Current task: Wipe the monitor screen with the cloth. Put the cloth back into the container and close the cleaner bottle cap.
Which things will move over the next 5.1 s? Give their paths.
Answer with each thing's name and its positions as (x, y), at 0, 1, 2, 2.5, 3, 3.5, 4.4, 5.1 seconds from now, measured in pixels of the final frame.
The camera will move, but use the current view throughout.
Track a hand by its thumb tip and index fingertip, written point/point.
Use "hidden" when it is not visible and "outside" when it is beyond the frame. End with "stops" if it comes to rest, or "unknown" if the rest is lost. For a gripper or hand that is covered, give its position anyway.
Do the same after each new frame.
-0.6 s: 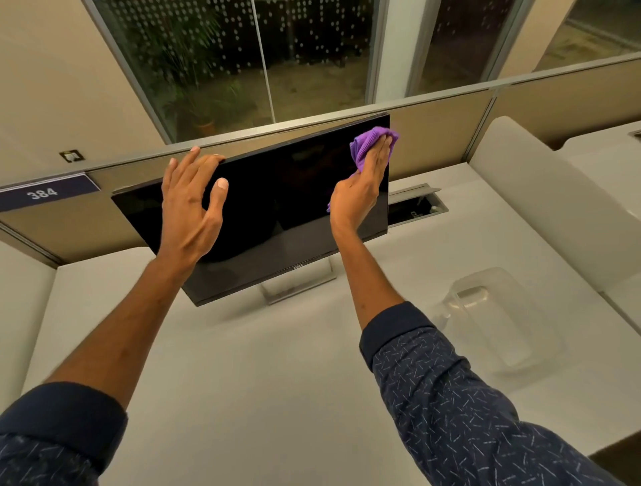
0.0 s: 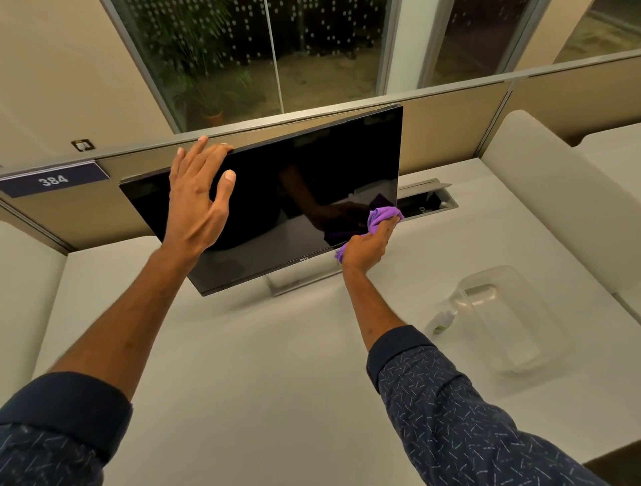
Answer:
purple cloth: (380, 220) (326, 248) (181, 312) (236, 349) (384, 374) (519, 329) (524, 338) (510, 340)
left hand: (228, 168)/(227, 144) (155, 191)/(152, 167) (145, 196)/(139, 172) (181, 271)/(162, 242) (375, 351)/(362, 330) (527, 335)/(516, 309) (521, 347)/(511, 333) (519, 352)/(498, 346)
right hand: (366, 238)/(393, 218) (313, 264)/(328, 246) (167, 326)/(169, 315) (235, 362)/(224, 325) (408, 393)/(380, 343) (560, 351)/(537, 298) (540, 321)/(522, 320) (532, 320)/(512, 311)

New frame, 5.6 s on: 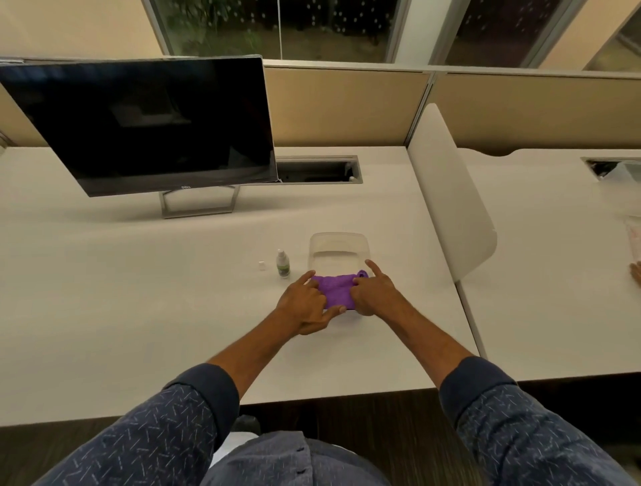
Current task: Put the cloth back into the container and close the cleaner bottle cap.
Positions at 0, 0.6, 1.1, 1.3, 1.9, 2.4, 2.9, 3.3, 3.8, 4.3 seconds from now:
small cleaner spray bottle: (283, 264) (283, 264) (281, 264) (281, 262) (273, 254) (268, 250) (268, 251) (268, 245) (293, 227) (337, 236)
small clear bottle cap: (261, 266) (261, 265) (261, 264) (261, 264) (252, 241) (261, 229) (263, 237) (264, 229) (294, 214) (341, 227)
left hand: (343, 306)/(317, 311) (271, 279)/(266, 254) (250, 264)/(254, 247) (254, 266)/(258, 254) (247, 237)/(252, 231) (254, 227)/(258, 220) (256, 238)/(263, 230) (256, 235)/(259, 214) (264, 240)/(263, 224) (306, 262)/(306, 239)
right hand: (355, 302)/(361, 305) (305, 267)/(300, 245) (274, 274)/(285, 249) (276, 268)/(278, 259) (265, 258)/(273, 250) (257, 258)/(267, 248) (261, 258)/(266, 249) (261, 253)/(266, 244) (286, 237)/(296, 223) (333, 244)/(342, 236)

